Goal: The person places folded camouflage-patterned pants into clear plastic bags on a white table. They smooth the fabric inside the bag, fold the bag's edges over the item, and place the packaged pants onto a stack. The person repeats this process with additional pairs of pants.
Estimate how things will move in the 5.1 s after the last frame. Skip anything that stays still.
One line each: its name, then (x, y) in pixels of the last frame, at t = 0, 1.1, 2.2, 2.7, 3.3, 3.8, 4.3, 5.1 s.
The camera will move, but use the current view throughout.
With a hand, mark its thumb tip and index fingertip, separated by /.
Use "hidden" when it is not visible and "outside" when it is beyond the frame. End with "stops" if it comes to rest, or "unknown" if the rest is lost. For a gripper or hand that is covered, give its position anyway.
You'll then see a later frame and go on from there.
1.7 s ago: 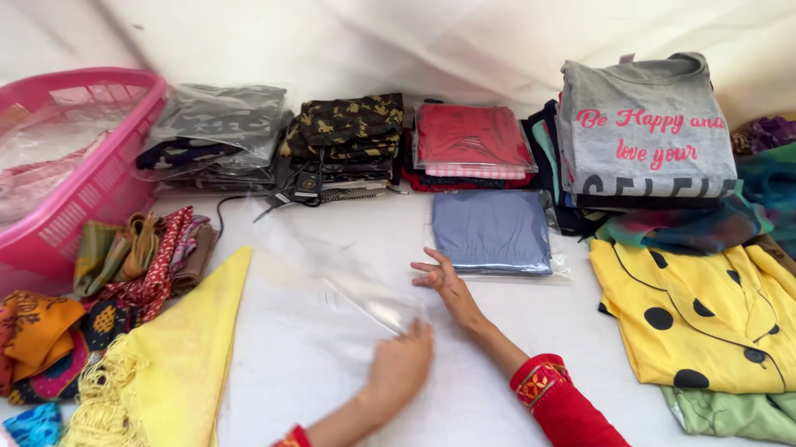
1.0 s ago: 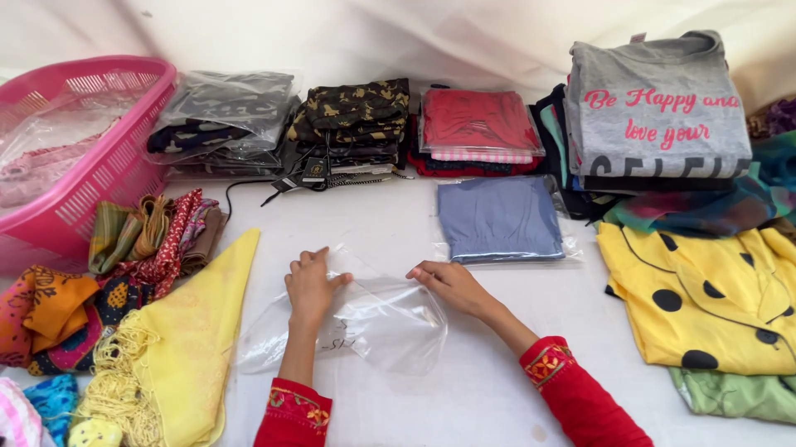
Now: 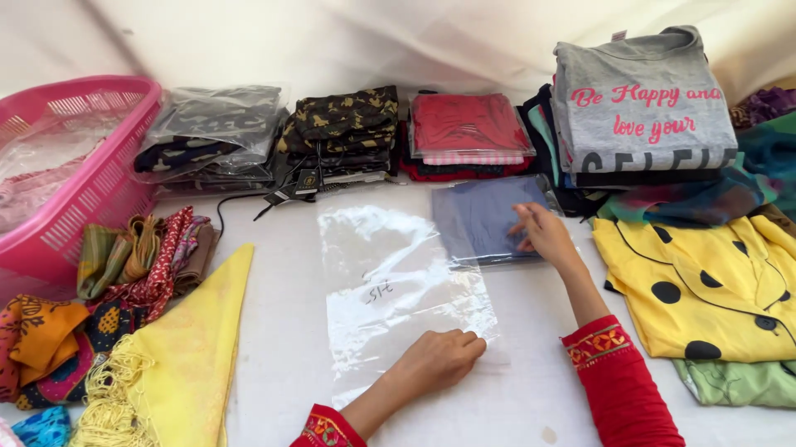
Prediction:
clear plastic bag: (400, 292) (340, 282) (366, 252) (360, 270) (350, 277) (346, 282) (342, 283) (372, 291)
left hand: (472, 358)/(469, 354) (412, 303)/(414, 269) (325, 326)/(316, 316) (403, 278)/(392, 243) (400, 288)/(401, 252) (441, 334)/(420, 285) (410, 326)/(412, 269) (373, 168)/(363, 147)
right hand: (517, 219)/(513, 208) (456, 278)/(440, 281) (475, 216)/(471, 217) (446, 271)/(458, 255) (455, 266)/(441, 252) (410, 297)/(405, 278) (387, 356)/(381, 331) (413, 293)/(413, 260)

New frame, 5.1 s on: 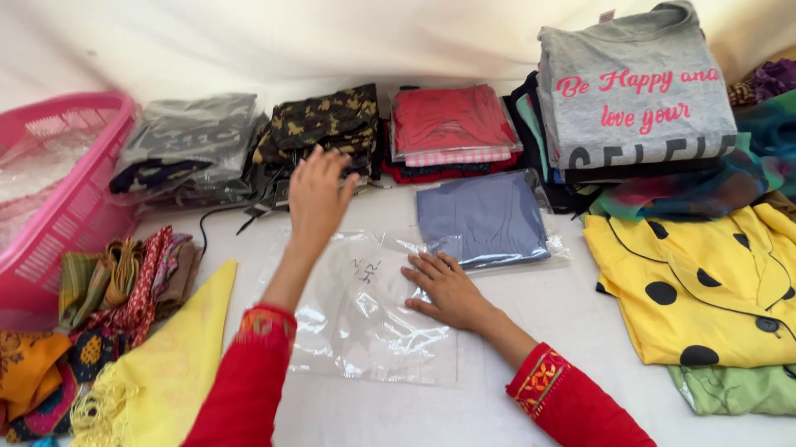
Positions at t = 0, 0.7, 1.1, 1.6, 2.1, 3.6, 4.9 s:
folded green camouflage pants: (320, 123) (326, 124) (322, 127) (320, 132) (310, 122) (408, 308) (415, 310)
left hand: (356, 177)/(343, 155) (334, 131)/(325, 126) (339, 135)/(324, 135) (329, 119)/(313, 131) (265, 71)/(254, 107) (383, 326)/(374, 288) (378, 320)/(364, 303)
right hand: (407, 302)/(405, 267) (406, 311)/(406, 275) (406, 311)/(407, 275) (407, 310)/(407, 274) (407, 307)/(406, 272) (446, 267)/(446, 241) (392, 266)/(410, 245)

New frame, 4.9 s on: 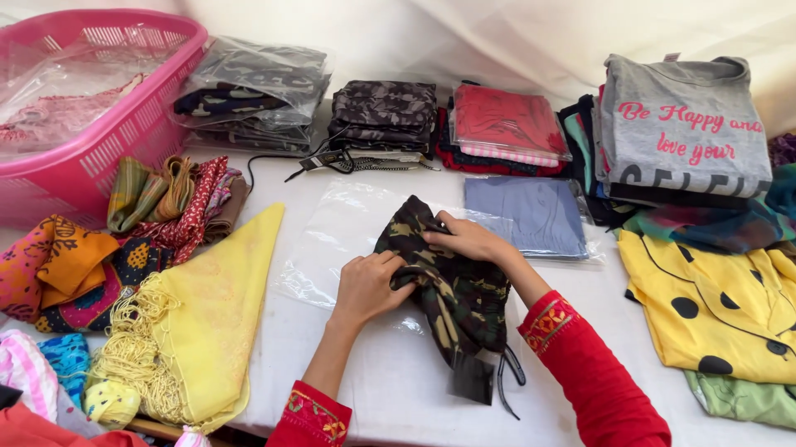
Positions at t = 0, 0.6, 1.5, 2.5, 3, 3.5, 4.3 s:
clear plastic bag: (361, 248) (361, 248) (379, 256) (377, 244) (378, 243) stops
folded green camouflage pants: (448, 283) (472, 277) (523, 292) (529, 294) (522, 285) (504, 290) (495, 287)
left hand: (413, 285)/(402, 267) (418, 262)/(381, 211) (448, 267)/(451, 259) (452, 253)/(462, 246) (450, 247)/(462, 238) (463, 262)/(475, 243) (477, 291)/(473, 239)
right hand: (428, 241)/(443, 227) (470, 276)/(479, 232) (525, 288)/(535, 245) (521, 289)/(497, 245) (511, 281)/(484, 243) (485, 289)/(482, 239) (459, 319)/(449, 272)

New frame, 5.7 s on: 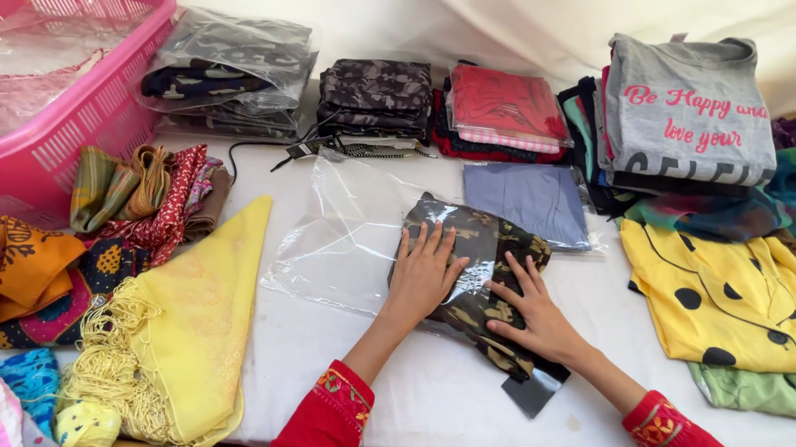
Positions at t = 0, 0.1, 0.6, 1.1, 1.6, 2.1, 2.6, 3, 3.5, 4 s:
clear plastic bag: (383, 246) (383, 245) (380, 249) (387, 248) (387, 250) (431, 276) (419, 272) (417, 272) (419, 274) (415, 266)
folded green camouflage pants: (470, 276) (470, 274) (425, 262) (404, 254) (372, 242) (424, 262) (413, 263) (413, 265) (419, 266) (405, 255)
left hand: (465, 261)/(449, 228) (465, 261)/(450, 227) (473, 267)/(448, 224) (479, 278)/(451, 225) (479, 278)/(454, 224) (376, 202)/(374, 203) (308, 254)/(302, 238) (306, 261)/(291, 241) stops
right hand: (488, 325)/(483, 280) (482, 323)/(482, 283) (449, 310)/(452, 266) (435, 316)/(431, 264) (411, 305)/(400, 267) (435, 322)/(438, 276) (430, 308)/(410, 274) (386, 316)/(375, 309) (370, 311)/(356, 278) (347, 306)/(331, 275)

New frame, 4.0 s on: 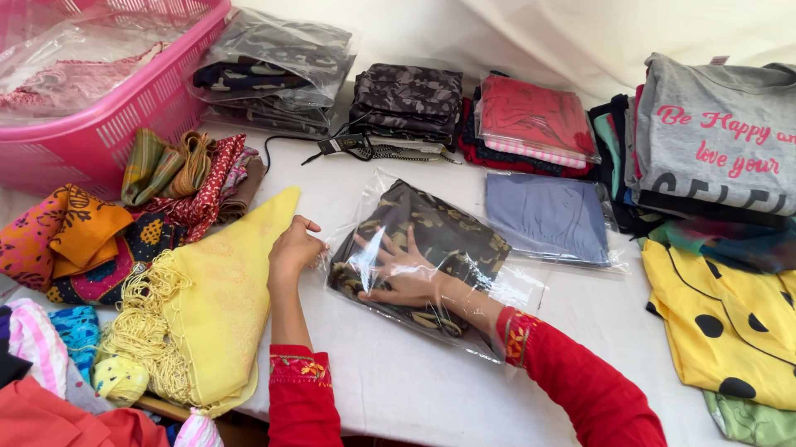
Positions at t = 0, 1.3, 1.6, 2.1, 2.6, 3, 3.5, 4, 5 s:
folded green camouflage pants: (420, 255) (407, 252) (407, 252) (406, 250) (399, 250) (408, 249) (402, 246) stops
left hand: (324, 247)/(313, 234) (335, 215)/(332, 216) (334, 215)/(332, 216) (336, 215)/(332, 216) (332, 214)/(329, 215) (356, 199)/(345, 194) (429, 228)/(418, 203) (426, 221)/(416, 203) (426, 221)/(417, 205)
right hand: (360, 298)/(348, 268) (375, 278)/(362, 236) (372, 271)/(365, 231) (418, 327)/(402, 275) (436, 277)/(433, 235) (451, 286)/(447, 237) (492, 326)/(494, 283) (495, 290)/(494, 273) (490, 273)/(489, 241)

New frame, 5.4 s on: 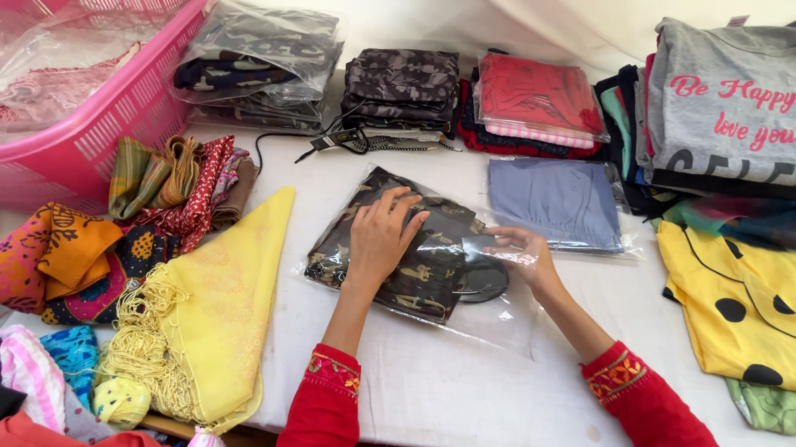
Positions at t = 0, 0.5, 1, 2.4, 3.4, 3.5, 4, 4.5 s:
clear plastic bag: (418, 255) (417, 254) (416, 254) (427, 276) (440, 277) stops
folded green camouflage pants: (396, 243) (394, 242) (394, 243) (404, 257) (412, 255) (413, 255) (409, 252) (406, 250)
left hand: (425, 214)/(415, 200) (425, 216)/(415, 201) (426, 216)/(416, 201) (501, 375)/(507, 343) (490, 367)/(509, 350) (491, 365)/(509, 350) (492, 367)/(510, 354) (490, 367)/(510, 359)
right hand: (484, 254)/(488, 235) (463, 244)/(474, 235) (460, 257)/(466, 237) (540, 326)/(533, 313) (482, 308)/(484, 300) (479, 308)/(482, 297) (454, 284)/(449, 247) (409, 254)/(409, 224)

